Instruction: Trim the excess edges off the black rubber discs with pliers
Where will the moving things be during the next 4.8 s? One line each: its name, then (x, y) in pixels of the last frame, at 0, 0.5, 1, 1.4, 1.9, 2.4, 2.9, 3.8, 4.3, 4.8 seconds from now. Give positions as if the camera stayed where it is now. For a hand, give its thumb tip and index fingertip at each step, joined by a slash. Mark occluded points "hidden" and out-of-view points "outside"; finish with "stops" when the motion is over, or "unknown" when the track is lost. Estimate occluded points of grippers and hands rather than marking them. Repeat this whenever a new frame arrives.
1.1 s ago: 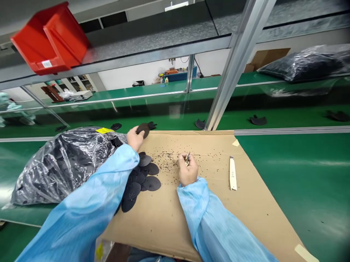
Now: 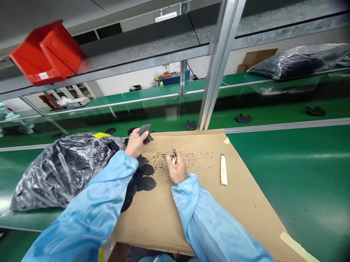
small metal pliers with yellowish handles: (174, 156) (164, 162) (167, 161) (167, 161) (166, 163) (164, 164) (163, 164) (160, 169) (155, 174) (155, 176)
black rubber disc shell: (145, 133) (146, 158) (145, 160) (144, 160) (144, 161) (145, 162) (144, 163) (142, 161) (142, 168) (145, 173)
left hand: (148, 131)/(145, 129) (146, 156)/(146, 156) (149, 161)/(148, 158) (148, 160)/(146, 158) (148, 160)/(148, 158) (147, 161)/(148, 159) (146, 162)/(148, 159) (142, 158)/(141, 156) (146, 165)/(149, 158) (148, 165)/(153, 162)
right hand: (168, 157)/(171, 149) (162, 166)/(162, 156) (163, 163)/(164, 155) (163, 164)/(164, 156) (163, 165)/(163, 157) (164, 166)/(161, 158) (164, 167)/(160, 161) (157, 173)/(154, 165) (155, 177)/(151, 170) (161, 179)/(154, 175)

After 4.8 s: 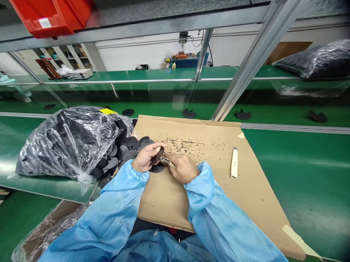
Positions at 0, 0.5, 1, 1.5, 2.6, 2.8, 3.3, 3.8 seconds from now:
small metal pliers with yellowish handles: (165, 160) (153, 167) (166, 159) (186, 151) (185, 147) (185, 148) (179, 154) (194, 145)
black rubber disc shell: (157, 156) (147, 138) (147, 138) (164, 150) (164, 150) (164, 150) (163, 149) (160, 129)
flat black oval rubber disc: hidden hidden (164, 162) (171, 152) (168, 149) (167, 149) hidden hidden
left hand: (162, 148)/(165, 146) (147, 134)/(143, 135) (153, 139)/(150, 138) (171, 152)/(170, 148) (170, 153)/(169, 147) (169, 152)/(168, 146) (166, 150)/(166, 150) (159, 130)/(157, 124)
right hand: (170, 164)/(164, 159) (156, 168)/(152, 163) (165, 158)/(161, 157) (176, 148)/(177, 147) (171, 152)/(177, 147) (171, 151)/(176, 148) (172, 152)/(170, 151) (184, 143)/(185, 141)

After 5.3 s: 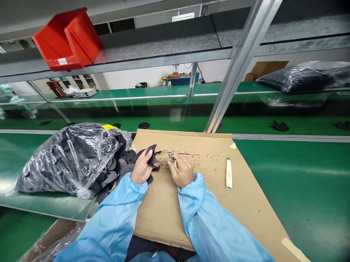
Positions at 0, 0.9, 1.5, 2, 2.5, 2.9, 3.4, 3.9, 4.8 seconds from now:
small metal pliers with yellowish handles: (173, 159) (169, 161) (172, 160) (163, 168) (161, 169) (161, 168) (151, 168) (166, 160) (172, 158)
black rubber disc shell: (151, 154) (152, 155) (153, 151) (150, 160) (153, 163) (154, 163) (138, 146) (143, 148) (153, 159)
flat black oval rubber disc: hidden hidden hidden hidden hidden hidden hidden (164, 165) (156, 157)
left hand: (153, 150)/(152, 150) (155, 152)/(154, 151) (155, 154)/(153, 148) (153, 155)/(154, 150) (156, 156)/(158, 153) (156, 154)/(157, 151) (135, 143)/(132, 145) (148, 150)/(145, 149) (160, 159)/(158, 154)
right hand: (170, 161)/(170, 152) (168, 163)/(167, 157) (169, 162)/(168, 155) (161, 170)/(159, 163) (164, 172)/(160, 164) (167, 172)/(161, 165) (154, 169)/(150, 166) (164, 161)/(162, 158) (163, 159)/(166, 155)

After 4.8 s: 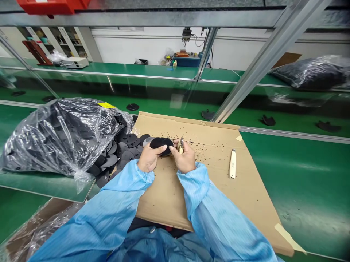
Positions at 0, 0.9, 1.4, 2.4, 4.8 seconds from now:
small metal pliers with yellowish handles: (180, 146) (181, 145) (182, 146) (183, 144) (99, 256)
black rubber disc shell: (161, 146) (163, 146) (163, 142) (160, 102) hidden
left hand: (169, 146)/(164, 140) (169, 147)/(166, 143) (165, 141)/(164, 141) (161, 108)/(160, 98) outside
right hand: (171, 146)/(173, 142) (169, 148)/(172, 143) (171, 147)/(171, 141) (179, 142)/(179, 139) outside/(90, 259)

